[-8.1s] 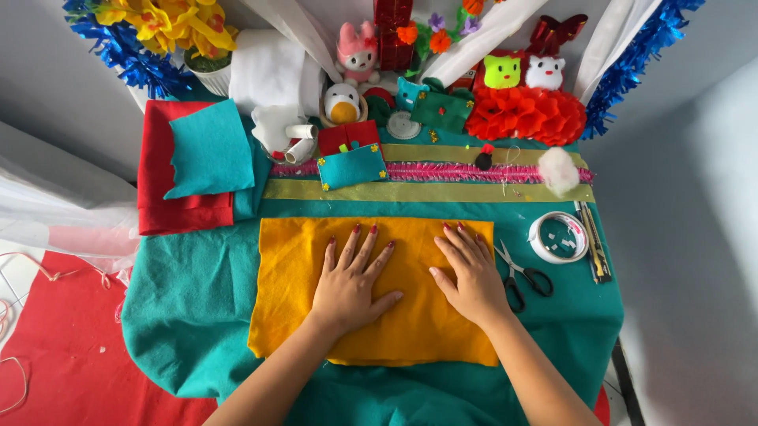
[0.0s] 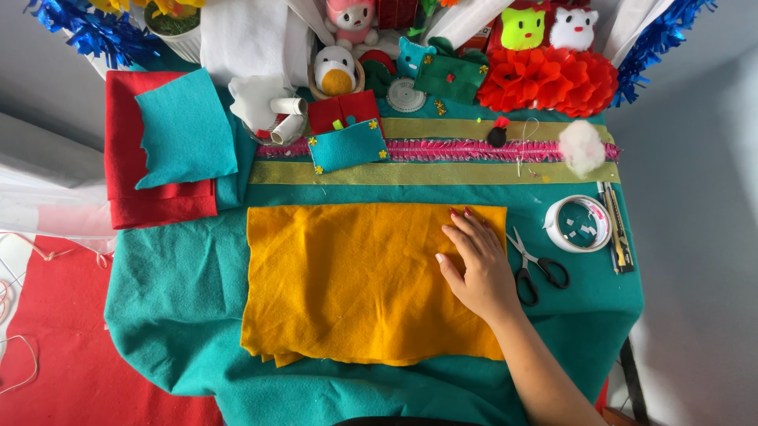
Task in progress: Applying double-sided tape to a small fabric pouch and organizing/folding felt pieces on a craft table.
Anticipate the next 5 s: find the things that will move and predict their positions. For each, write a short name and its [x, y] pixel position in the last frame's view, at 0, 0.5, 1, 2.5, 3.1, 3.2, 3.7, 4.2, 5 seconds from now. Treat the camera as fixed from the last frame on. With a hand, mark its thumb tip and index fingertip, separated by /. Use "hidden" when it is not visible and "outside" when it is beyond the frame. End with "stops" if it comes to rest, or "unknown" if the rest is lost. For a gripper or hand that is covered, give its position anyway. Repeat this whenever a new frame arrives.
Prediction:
mustard-yellow felt sheet: [374, 282] [374, 282] [374, 282] [377, 325] [389, 327] [389, 344] [269, 297] [311, 314] [334, 308]
right hand: [438, 255]/[441, 228] [444, 253]/[441, 236] [489, 277]/[481, 271] [564, 354]/[559, 350] [598, 351]/[585, 330] [613, 345]/[597, 321] [567, 321]/[563, 310] [506, 337]/[522, 348] [506, 260]/[519, 291]

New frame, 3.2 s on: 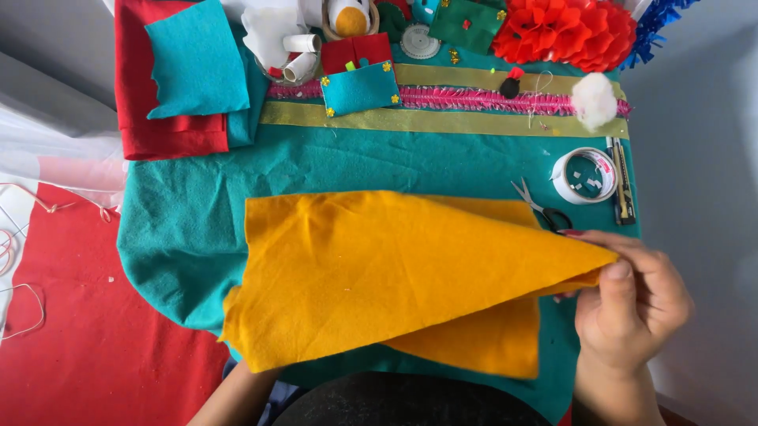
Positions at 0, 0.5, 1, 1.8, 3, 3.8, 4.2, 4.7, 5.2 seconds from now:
mustard-yellow felt sheet: [397, 278] [283, 222] [319, 255] [340, 253] [361, 229] [384, 254] [372, 254] [370, 258] [379, 226]
left hand: [329, 300]/[334, 285] [84, 237]/[67, 218] [195, 236]/[168, 230] [217, 263]/[190, 233] [173, 213]/[156, 235] [314, 307]/[287, 235] [285, 392]/[299, 303] [194, 309]/[236, 290] [234, 224]/[213, 217]
right hand: [618, 265]/[602, 249] [572, 256]/[568, 245] [508, 282]/[522, 293] [513, 208]/[523, 240] [544, 210]/[548, 184] [448, 402]/[414, 413] [585, 313]/[544, 326] [688, 347]/[642, 261] [591, 185]/[599, 177]

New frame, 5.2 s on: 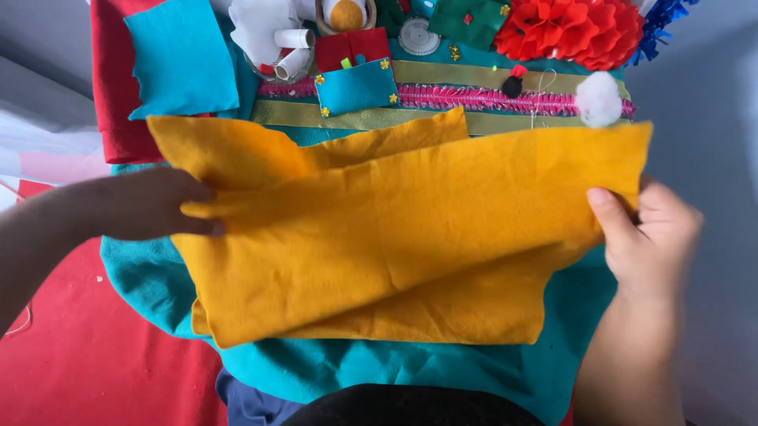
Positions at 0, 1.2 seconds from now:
mustard-yellow felt sheet: [379, 231] [328, 233]
left hand: [227, 231]/[204, 222] [180, 325]/[125, 207]
right hand: [599, 189]/[608, 181] [496, 194]/[491, 188]

